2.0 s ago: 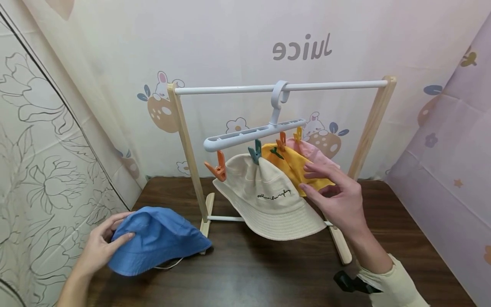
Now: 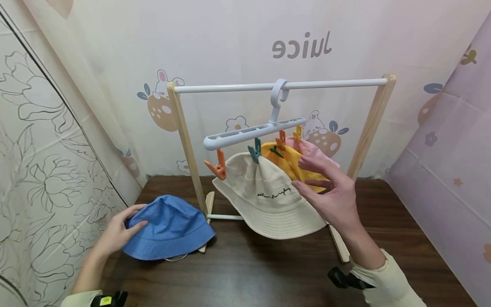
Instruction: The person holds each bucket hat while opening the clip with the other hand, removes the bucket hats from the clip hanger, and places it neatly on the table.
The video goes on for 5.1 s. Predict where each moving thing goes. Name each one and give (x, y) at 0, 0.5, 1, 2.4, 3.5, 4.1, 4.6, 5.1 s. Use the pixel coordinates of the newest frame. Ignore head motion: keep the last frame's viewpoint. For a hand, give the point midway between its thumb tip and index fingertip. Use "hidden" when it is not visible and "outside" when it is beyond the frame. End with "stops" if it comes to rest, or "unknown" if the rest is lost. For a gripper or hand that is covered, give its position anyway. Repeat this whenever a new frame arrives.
blue bucket hat: (168, 228) (171, 234) stops
left hand: (153, 216) (161, 222) (163, 228) (156, 218) (152, 217) (148, 224) stops

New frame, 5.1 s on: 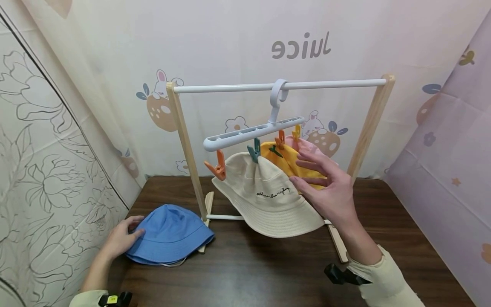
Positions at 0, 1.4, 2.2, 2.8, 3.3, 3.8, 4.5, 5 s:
left hand: (148, 224) (156, 211) (167, 206) (177, 204) (184, 203) (191, 201) (201, 199) (208, 196)
right hand: (304, 165) (300, 160) (293, 161) (289, 163) (288, 162) (285, 159) (281, 160) (279, 159)

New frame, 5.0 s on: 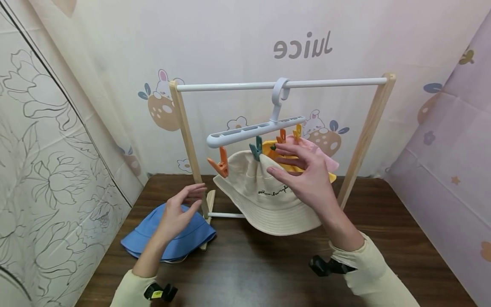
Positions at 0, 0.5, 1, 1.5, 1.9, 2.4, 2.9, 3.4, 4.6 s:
left hand: (210, 194) (215, 190) (220, 187) (223, 181) (222, 177) (226, 173) (230, 168) (231, 165) (236, 170)
right hand: (281, 158) (278, 156) (276, 154) (275, 153) (272, 152) (270, 152) (268, 151) (266, 150) (262, 150)

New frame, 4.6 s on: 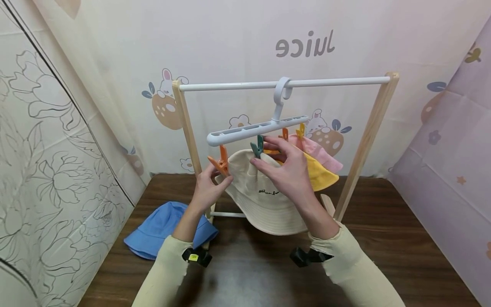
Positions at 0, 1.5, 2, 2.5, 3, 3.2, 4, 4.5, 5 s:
left hand: (238, 169) (235, 174) stops

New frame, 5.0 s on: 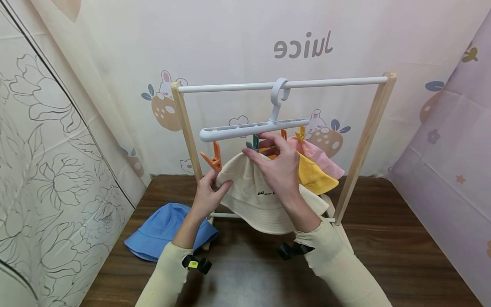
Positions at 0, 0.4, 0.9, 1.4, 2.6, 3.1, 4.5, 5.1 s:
cream bucket hat with black lettering: (265, 194) (265, 194) (264, 194) (265, 195) (264, 196) (264, 196) (265, 199) (262, 213)
left hand: (237, 178) (236, 179) (235, 178) (236, 179) (235, 181) (235, 184) (234, 188) (234, 191)

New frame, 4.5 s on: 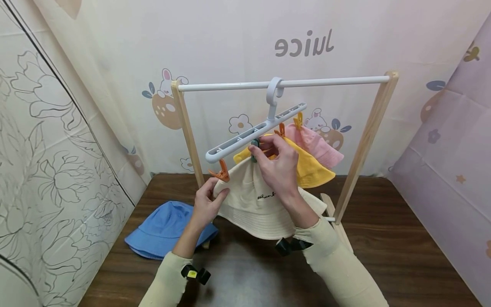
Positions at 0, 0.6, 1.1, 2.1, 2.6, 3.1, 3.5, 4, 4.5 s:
cream bucket hat with black lettering: (265, 198) (261, 211) (261, 216) (257, 220) stops
left hand: (234, 187) (234, 190) (234, 192) (230, 193) (231, 194) (231, 196) stops

